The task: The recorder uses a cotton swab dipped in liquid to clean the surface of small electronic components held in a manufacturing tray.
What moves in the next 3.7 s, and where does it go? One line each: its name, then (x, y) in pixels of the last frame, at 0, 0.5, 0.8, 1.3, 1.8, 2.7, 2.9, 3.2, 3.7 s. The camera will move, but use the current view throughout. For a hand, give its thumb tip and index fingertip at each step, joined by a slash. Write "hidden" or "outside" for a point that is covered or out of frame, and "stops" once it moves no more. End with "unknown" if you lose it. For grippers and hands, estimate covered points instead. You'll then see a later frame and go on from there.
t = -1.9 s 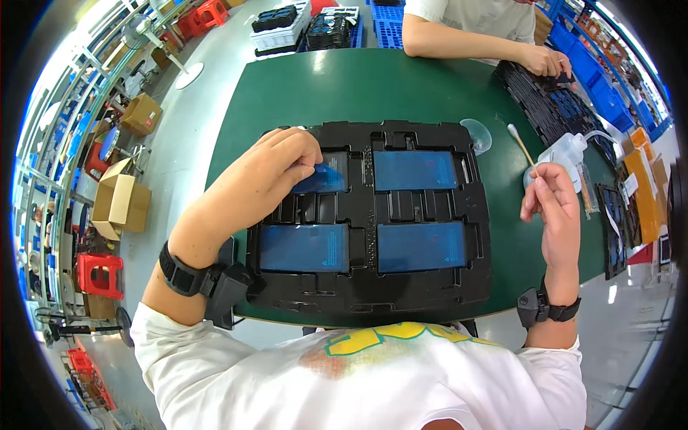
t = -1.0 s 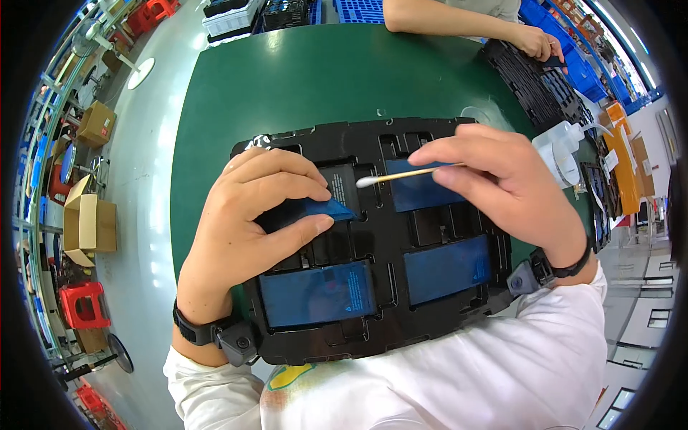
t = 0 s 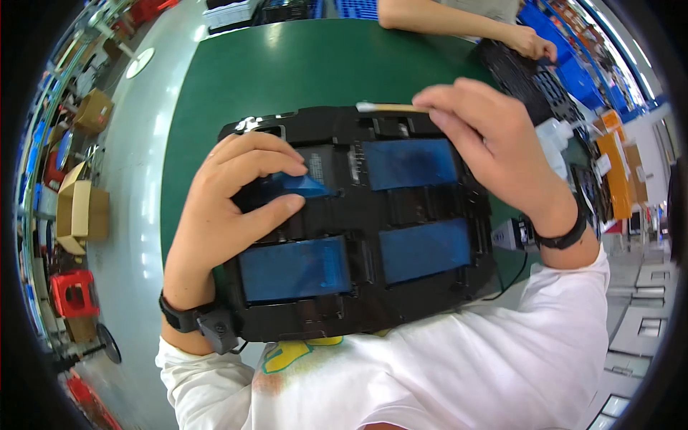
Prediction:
wooden cotton swab: (393, 107) (407, 59) (497, 55) (566, 113) (618, 131) (397, 152) (366, 155) stops
blue protective film: (288, 188) (279, 178) (279, 176) (276, 176) (272, 178) (292, 184) stops
left hand: (292, 206)/(295, 175) (265, 183)/(275, 169) (261, 180)/(272, 167) (261, 174)/(272, 164) (252, 176)/(262, 166) (280, 182)/(289, 170) (279, 183)/(291, 172) (280, 184)/(290, 172) (275, 185)/(285, 174)
right hand: (442, 115)/(429, 105) (435, 88)/(418, 83) (495, 84)/(483, 76) (552, 131)/(564, 126) (610, 140)/(609, 131) (450, 155)/(433, 148) (413, 155)/(396, 149) (407, 154)/(392, 153) (402, 153)/(389, 153)

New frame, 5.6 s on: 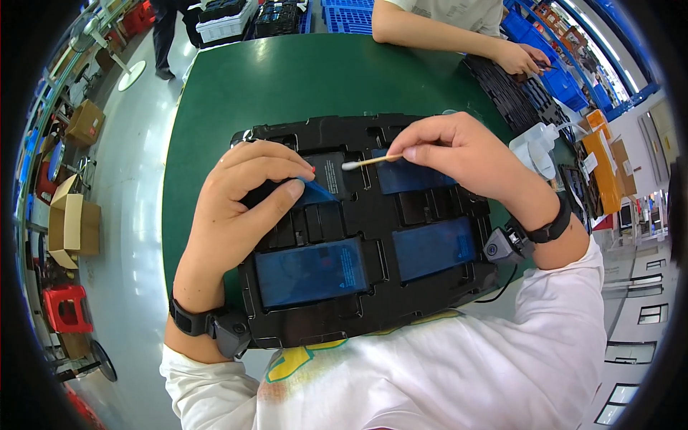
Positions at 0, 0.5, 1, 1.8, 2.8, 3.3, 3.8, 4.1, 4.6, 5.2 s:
wooden cotton swab: (373, 161) (379, 180) (375, 153) (371, 182) (458, 125) (437, 153) (452, 126) outside hidden hidden
left hand: (289, 188)/(301, 178) (296, 191)/(304, 177) (291, 196)/(301, 183) (286, 198)/(295, 185) (285, 192)/(292, 181) (281, 193)/(289, 183) (289, 189)/(300, 144) (298, 189)/(312, 132) (513, 266)/(485, 245) (533, 237)/(514, 246)
right hand: (410, 160)/(397, 164) (410, 165)/(397, 170) (415, 150)/(398, 152) (410, 171)/(397, 176) (488, 145)/(464, 141) (473, 159)/(452, 160) (490, 136)/(469, 140) (517, 25)/(493, 16) outside (528, 74)/(528, 46)

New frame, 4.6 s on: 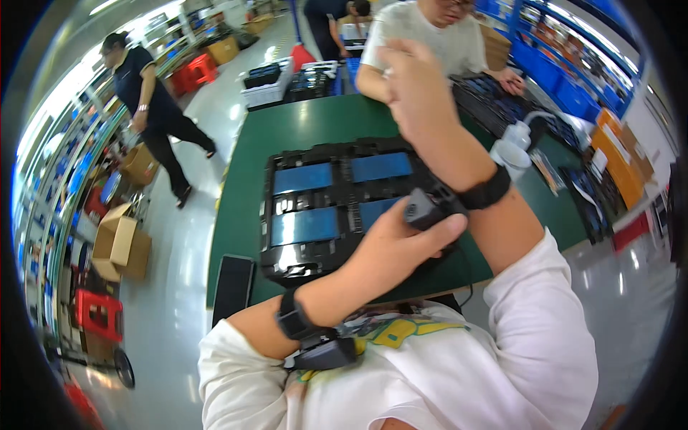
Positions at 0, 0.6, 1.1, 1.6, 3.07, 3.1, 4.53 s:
wooden cotton swab: hidden hidden hidden (361, 126) hidden hidden (366, 218)
blue protective film: (304, 226) (304, 226) (304, 226) (304, 226) (312, 229) (312, 229) (316, 238)
left hand: (458, 219)/(448, 220) (476, 197)/(477, 219) (471, 237)/(449, 256) (306, 233)/(304, 214) (325, 229)/(319, 212) (325, 228)/(319, 212) (312, 240)/(317, 231)
right hand: (377, 46)/(386, 50) (447, 83)/(448, 63) (436, 84)/(422, 85) (391, 142)/(380, 150) unknown

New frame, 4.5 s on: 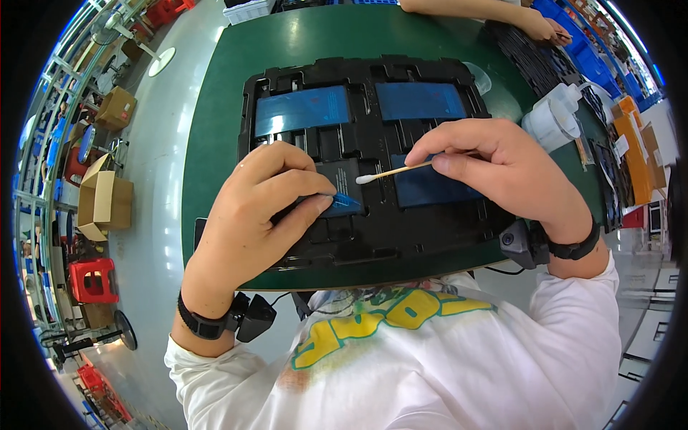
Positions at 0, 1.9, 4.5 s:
wooden cotton swab: (394, 172) (396, 160) (390, 189)
right hand: (442, 164)/(421, 162) (442, 158)/(425, 154) (441, 182)/(425, 181)

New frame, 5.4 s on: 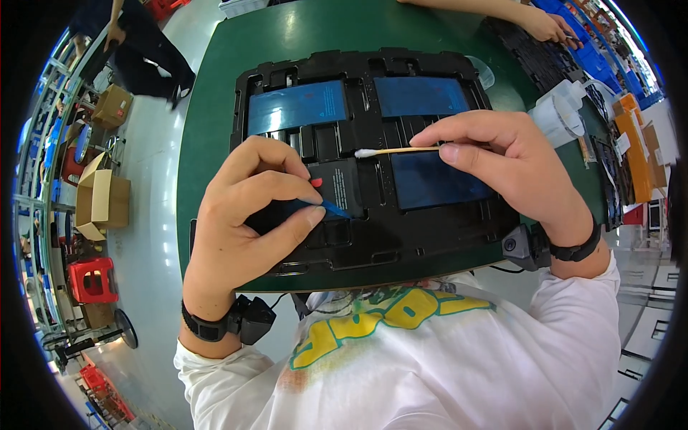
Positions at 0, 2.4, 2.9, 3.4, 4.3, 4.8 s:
wooden cotton swab: (398, 150) hidden (396, 150) (391, 158) (388, 194) (386, 156)

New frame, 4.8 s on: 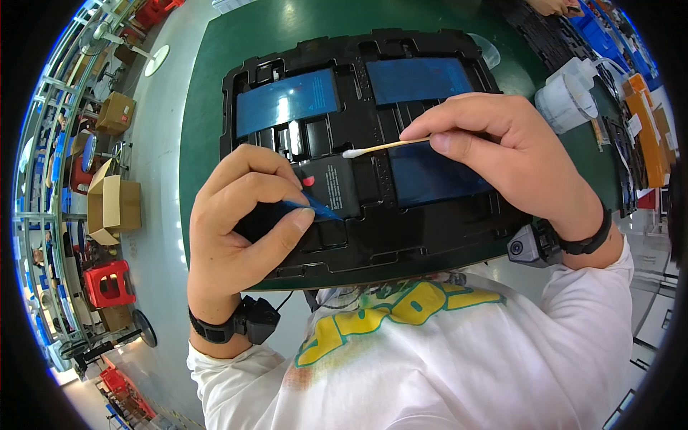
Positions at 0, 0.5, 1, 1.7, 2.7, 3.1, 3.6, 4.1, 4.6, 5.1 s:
wooden cotton swab: (386, 146) (387, 150) (383, 185) (381, 168) (470, 20) (518, 20) (528, 21) (529, 31) (512, 35) (407, 154)
left hand: (301, 217)/(295, 203) (295, 221)/(290, 207) (295, 232)/(287, 212) (294, 232)/(286, 212) (294, 228)/(285, 210) (290, 229)/(280, 211) (292, 228)/(280, 209) (297, 234)/(284, 215) (299, 235)/(290, 214) (300, 234)/(290, 214)
right hand: (440, 143)/(418, 141) (443, 146)/(418, 141) (445, 171)/(419, 171) (445, 160)/(417, 157) (522, 47)/(486, 35) (539, 50)/(505, 29) (543, 54)/(519, 46) (543, 56)/(520, 50) (537, 55)/(513, 50) (472, 140)/(451, 134)

